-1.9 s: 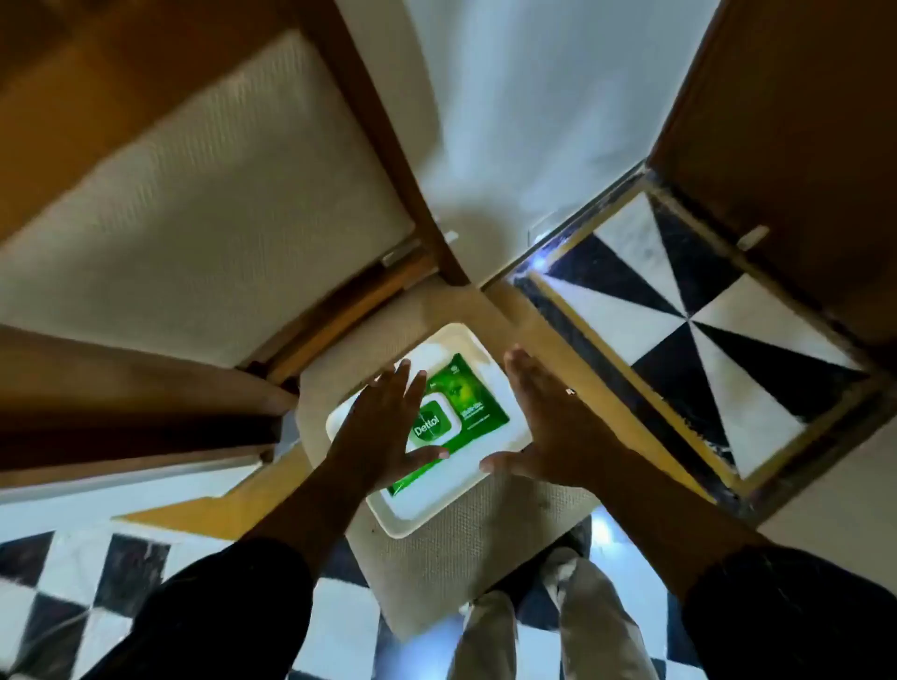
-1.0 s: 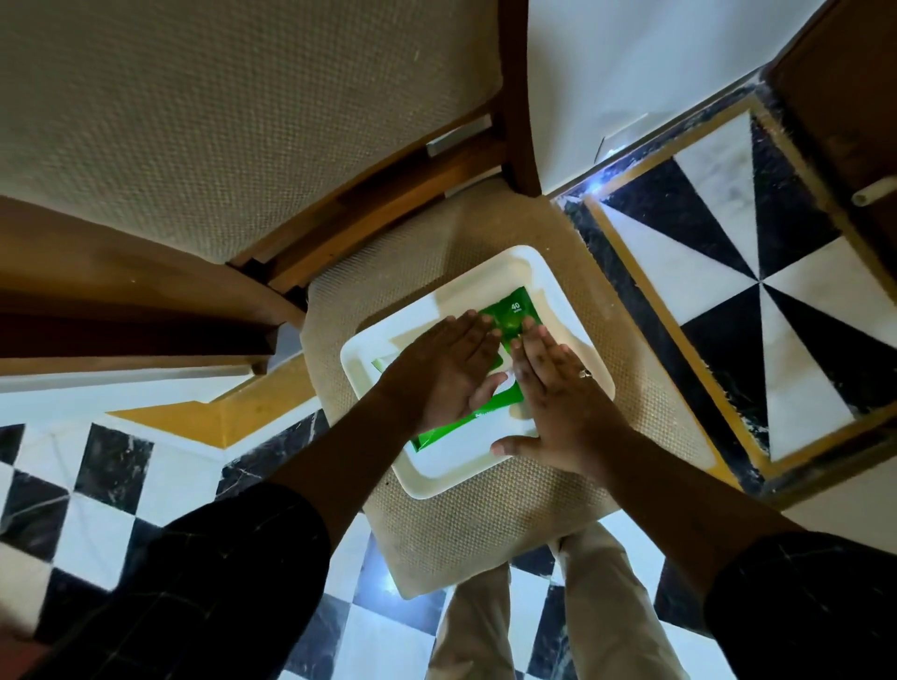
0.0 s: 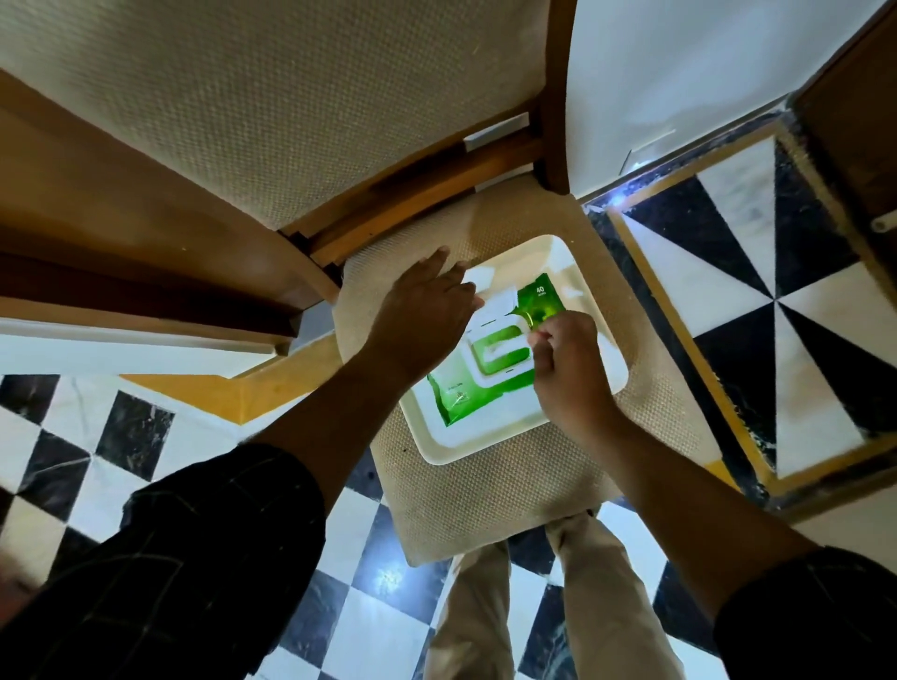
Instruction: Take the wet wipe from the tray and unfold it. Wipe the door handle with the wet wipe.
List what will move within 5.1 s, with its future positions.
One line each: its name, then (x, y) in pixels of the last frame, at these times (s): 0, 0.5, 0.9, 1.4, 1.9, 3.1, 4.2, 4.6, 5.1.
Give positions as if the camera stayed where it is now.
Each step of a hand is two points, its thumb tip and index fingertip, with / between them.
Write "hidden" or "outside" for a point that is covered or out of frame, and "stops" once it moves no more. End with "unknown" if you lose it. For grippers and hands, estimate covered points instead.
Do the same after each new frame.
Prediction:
white wet wipe: (527, 328) (569, 332) (618, 339) (846, 364) hidden hidden hidden hidden hidden
green Dettol wipes pack with flip lid: (492, 352) (503, 361) (504, 354) (537, 431) (537, 431) hidden hidden hidden hidden
left hand: (470, 300)/(457, 294) (465, 314)/(453, 310) (511, 404)/(501, 360) (680, 276)/(699, 387) unknown
right hand: (538, 339)/(538, 342) (597, 327)/(585, 335) (658, 329)/(648, 334) outside unknown

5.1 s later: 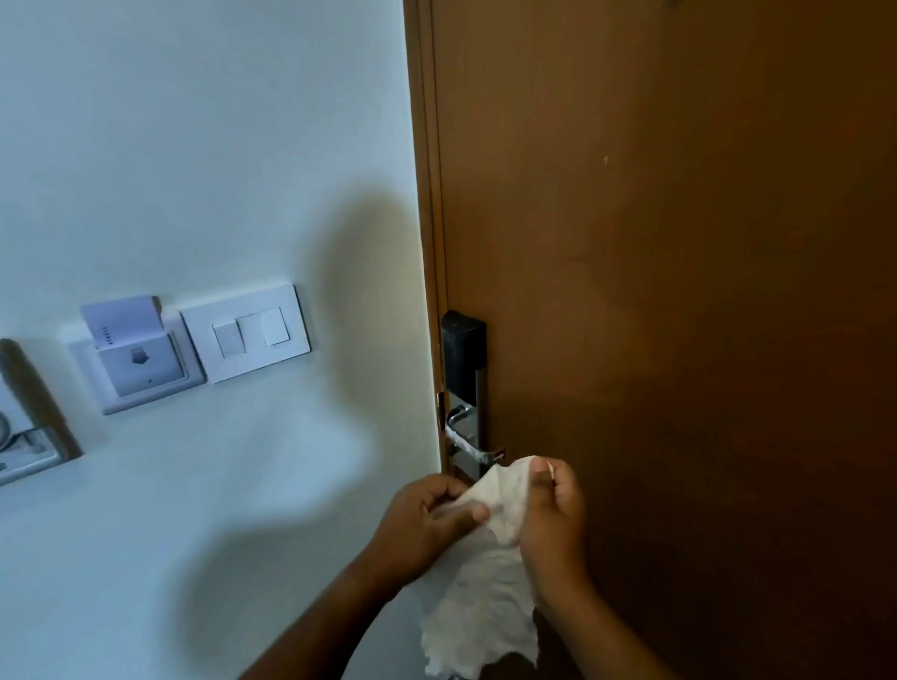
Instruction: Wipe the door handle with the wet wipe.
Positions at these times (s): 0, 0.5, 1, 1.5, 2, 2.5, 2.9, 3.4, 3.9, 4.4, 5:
white wet wipe: (484, 575) (451, 457) (439, 456) (446, 462) (452, 474) (452, 475) (441, 464) (479, 480) (521, 489) (442, 436) (494, 463)
left hand: (486, 498)/(475, 513) (440, 404)/(437, 424) (451, 398)/(441, 392) (503, 309)/(480, 243) (515, 313)/(488, 243) stops
right hand: (537, 460)/(519, 465) (509, 405)/(512, 407) (440, 448)/(455, 422) (446, 431)/(463, 431) (440, 433)/(457, 442) (451, 443)/(466, 447) (456, 413)/(463, 428) (464, 463)/(485, 457) (513, 445)/(513, 449) (429, 438)/(458, 436) (437, 415)/(456, 424)

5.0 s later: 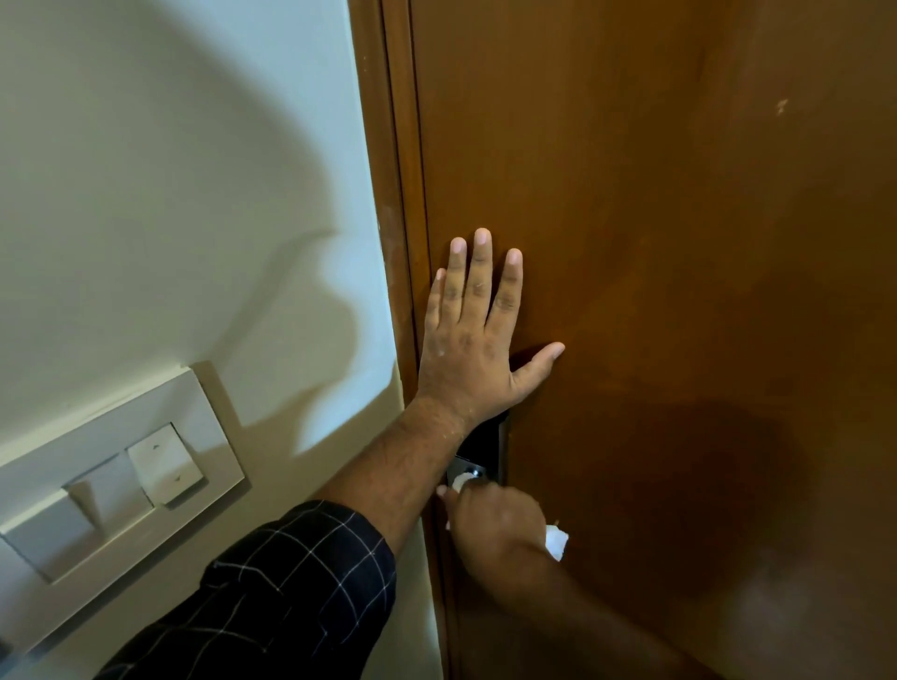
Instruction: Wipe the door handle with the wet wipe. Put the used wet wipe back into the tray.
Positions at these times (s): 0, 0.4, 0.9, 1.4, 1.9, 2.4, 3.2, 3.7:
white wet wipe: (540, 536) (473, 513) (539, 539) (531, 537) (567, 632) outside hidden hidden
left hand: (553, 335)/(507, 249) (553, 336)/(505, 248) (554, 339)/(509, 249) (526, 315)/(505, 233) (539, 624)/(510, 567) outside unknown
right hand: (443, 491)/(464, 492) (471, 542)/(489, 521) (564, 530)/(548, 514) (578, 535)/(556, 517) (587, 589)/(596, 592) outside unknown

